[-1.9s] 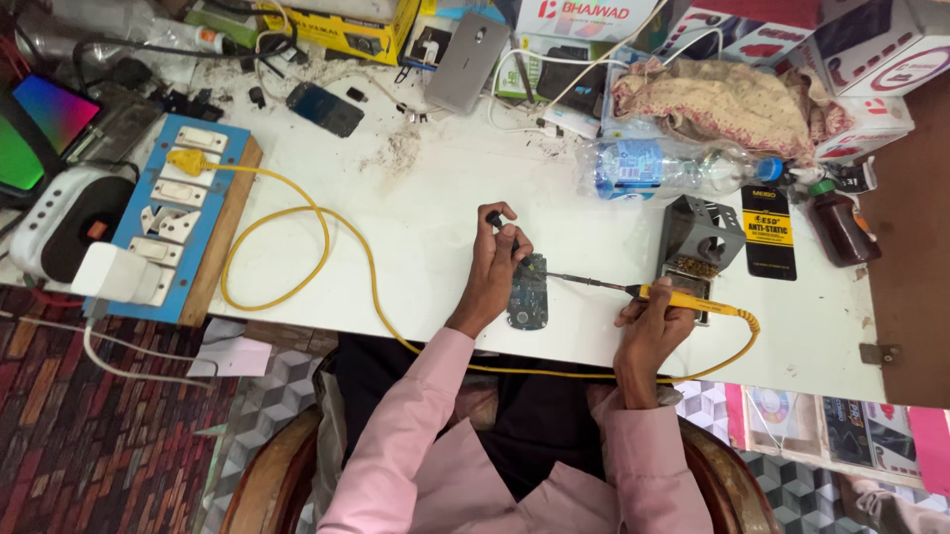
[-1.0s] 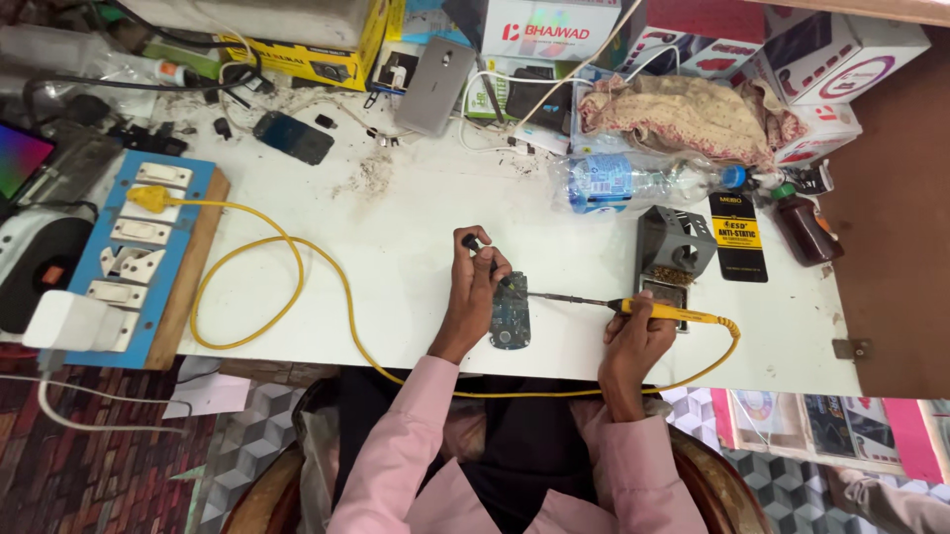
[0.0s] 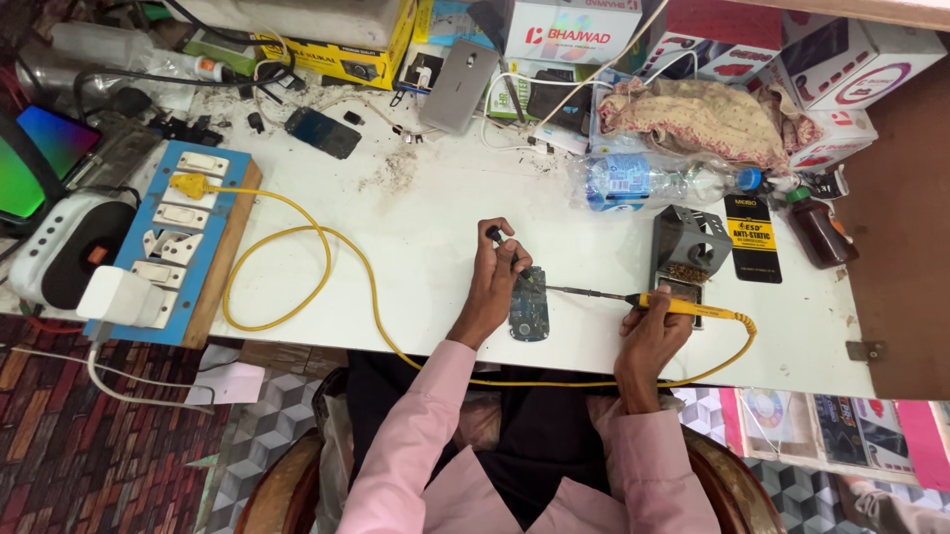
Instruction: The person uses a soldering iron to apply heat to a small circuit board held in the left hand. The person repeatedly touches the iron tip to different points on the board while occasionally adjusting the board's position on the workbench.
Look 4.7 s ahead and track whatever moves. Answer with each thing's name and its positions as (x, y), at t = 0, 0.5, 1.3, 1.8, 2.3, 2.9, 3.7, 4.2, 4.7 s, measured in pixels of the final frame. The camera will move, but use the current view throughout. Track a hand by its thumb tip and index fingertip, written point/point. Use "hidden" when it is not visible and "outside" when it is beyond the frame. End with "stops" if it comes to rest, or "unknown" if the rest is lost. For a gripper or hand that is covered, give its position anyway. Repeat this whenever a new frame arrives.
small black and green screwdriver: (505, 246) (506, 244) (494, 255) (496, 251) (483, 269) (502, 246) (508, 256) stops
left hand: (511, 235)/(516, 234) (513, 232)/(516, 236) (475, 229)/(487, 236) (475, 236)/(490, 245) (465, 250)/(481, 266) (507, 235)/(518, 248) (515, 244)/(521, 259) (519, 244)/(526, 258) (515, 246)/(519, 262)

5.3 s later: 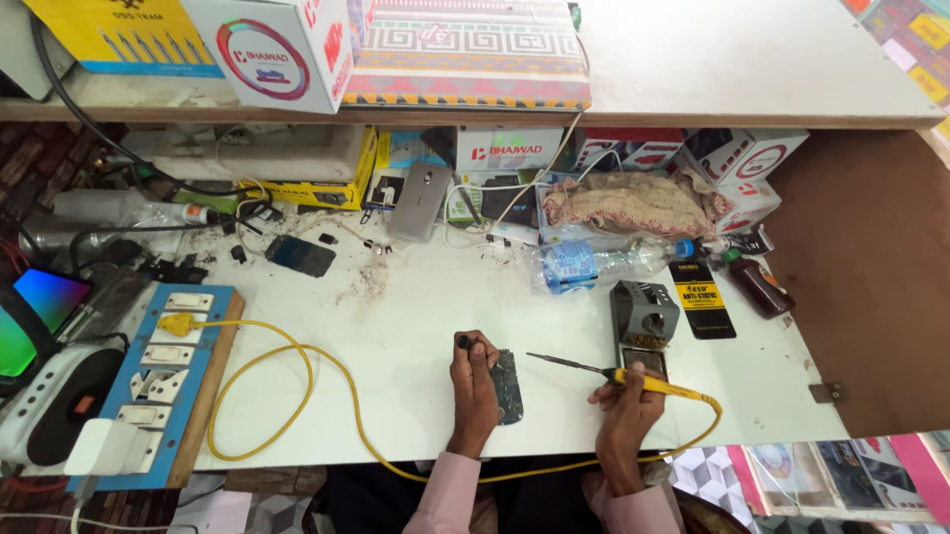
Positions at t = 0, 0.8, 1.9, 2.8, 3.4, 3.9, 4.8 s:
small phone circuit board: (506, 389) (506, 389) (506, 389) (506, 389) (506, 389) (510, 394) (517, 404)
small black and green screwdriver: (472, 349) (478, 346) (482, 340) hidden hidden hidden (477, 375)
clear plastic bottle with blue label and cap: (613, 258) (613, 258) (613, 258) (630, 261) (628, 244) (746, 257) (714, 299)
left hand: (475, 335)/(484, 357) (483, 340)/(492, 360) (484, 340)/(496, 358) (567, 292)/(576, 242) (561, 261)/(582, 204) (720, 221)/(725, 180) (478, 370)/(485, 367)
right hand: (639, 364)/(628, 372) (644, 364)/(630, 374) (629, 365)/(619, 377) (642, 366)/(632, 379) (645, 363)/(635, 377) (647, 365)/(637, 378) (639, 372)/(641, 386)

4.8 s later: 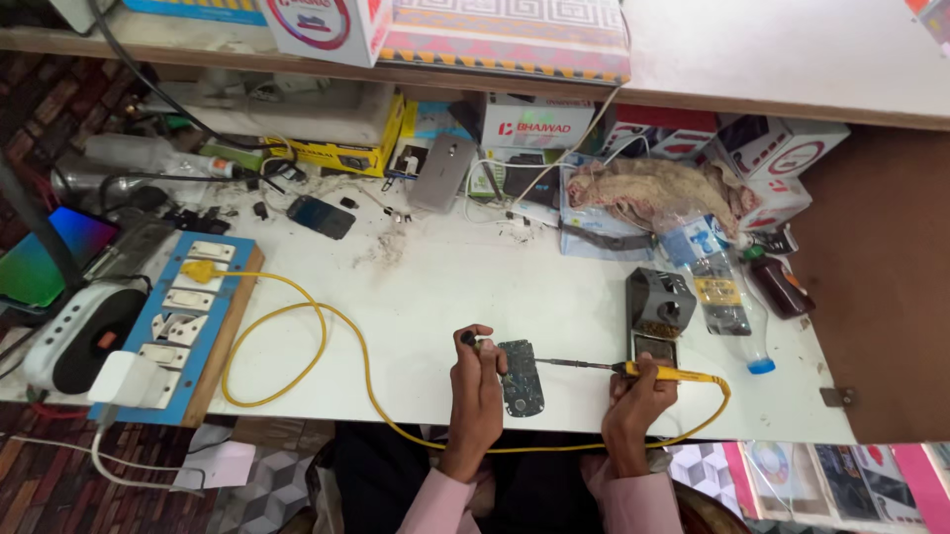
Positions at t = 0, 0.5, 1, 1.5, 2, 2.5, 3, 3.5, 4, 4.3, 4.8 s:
small phone circuit board: (520, 378) (510, 378) (508, 378) (507, 368) (514, 367) (517, 368) (511, 360) stops
small black and green screwdriver: (482, 346) (477, 340) (458, 349) (461, 363) (466, 337) (484, 312) (467, 314) (481, 319) (488, 326) (488, 325) (482, 321)
left hand: (484, 341)/(491, 339) (482, 333)/(486, 329) (454, 339)/(465, 336) (451, 355)/(462, 350) (459, 325)/(472, 324) (477, 301)/(488, 300) (473, 308)/(481, 301) (483, 310)/(492, 310) (490, 316)/(504, 320) (493, 315)/(503, 324) (488, 314)/(493, 327)
right hand: (643, 354)/(644, 368) (635, 350)/(637, 368) (628, 346)/(622, 363) (635, 343)/(630, 361) (631, 343)/(628, 362) (627, 345)/(624, 363) (626, 346)/(621, 361) (630, 343)/(624, 360) (635, 345)/(629, 360) stops

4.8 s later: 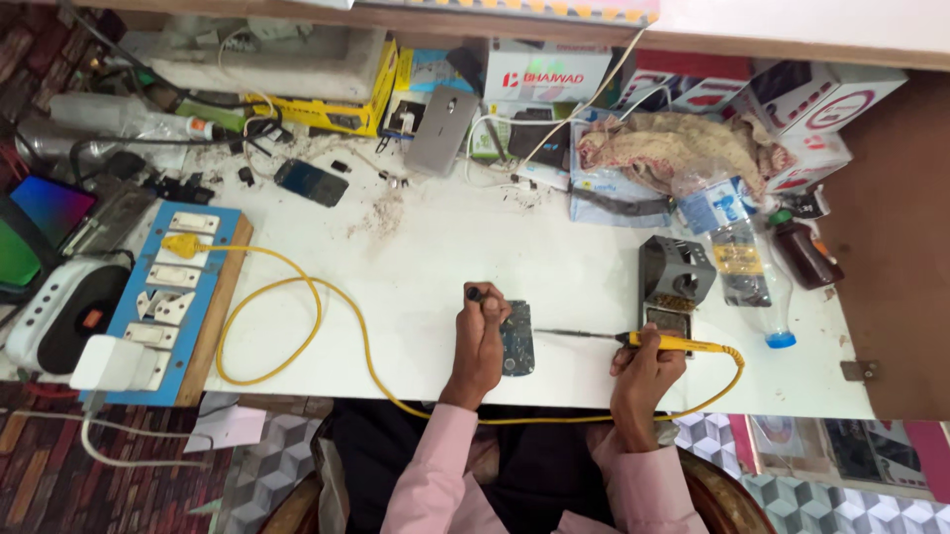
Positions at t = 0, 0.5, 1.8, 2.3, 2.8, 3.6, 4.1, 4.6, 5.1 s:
small black and green screwdriver: (484, 301) (485, 302) (488, 305) (489, 304) (487, 304) (475, 326) (469, 331) (457, 322) (465, 331)
left hand: (490, 295)/(495, 307) (496, 295)/(501, 302) (498, 294)/(501, 304) (498, 295)/(504, 303) (498, 296)/(501, 306) (477, 316)/(489, 323) (462, 320)/(481, 319) (446, 309)/(461, 306) (462, 320)/(474, 316)
right hand: (649, 325)/(646, 342) (648, 324)/(643, 339) (649, 321)/(642, 335) (648, 324)/(645, 342) (646, 324)/(641, 338) (641, 320)/(627, 339) (632, 321)/(618, 338) (637, 325)/(619, 345) (634, 322)/(622, 338)

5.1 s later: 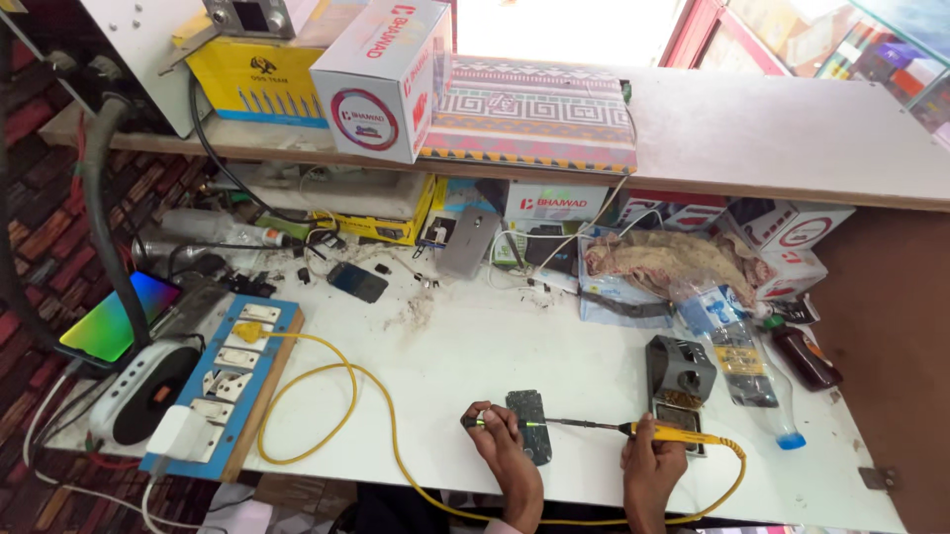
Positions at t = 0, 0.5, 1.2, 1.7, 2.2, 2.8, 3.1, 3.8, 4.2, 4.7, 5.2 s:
small black and green screwdriver: (491, 423) (490, 391) (494, 381) (499, 381) (503, 385) (507, 388) (507, 386) (505, 383) (506, 383) (508, 385) (502, 380)
left hand: (488, 411)/(500, 409) (498, 381)/(484, 370) (503, 371)/(498, 355) (505, 371)/(506, 361) (510, 378)/(512, 368) (515, 383)/(515, 374) (514, 379)/(514, 373) (513, 376)/(512, 375) (514, 375)/(513, 374) (516, 375)/(512, 374) (508, 370)/(507, 367)

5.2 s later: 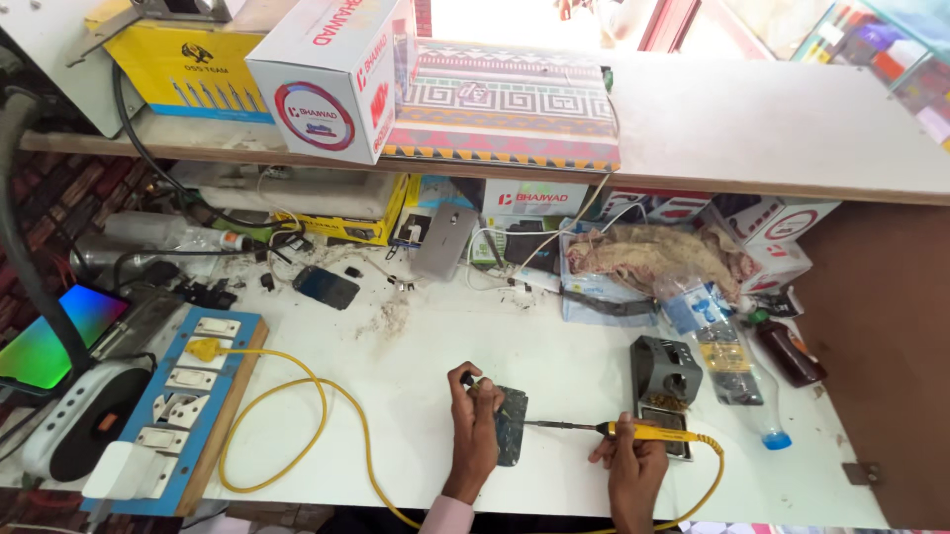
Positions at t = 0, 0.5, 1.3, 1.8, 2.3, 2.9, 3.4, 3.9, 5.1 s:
small black and green screwdriver: (479, 389) (477, 397) (477, 408) (467, 395) (472, 396) (483, 403) (477, 395) (482, 394) (487, 395)
left hand: (485, 379)/(484, 374) (480, 386)/(481, 386) (478, 393)/(481, 395) (472, 384)/(473, 376) (472, 384)/(477, 376) (485, 393)/(487, 388) (480, 385)/(482, 377) (486, 385)/(489, 376) (488, 386)/(492, 381)

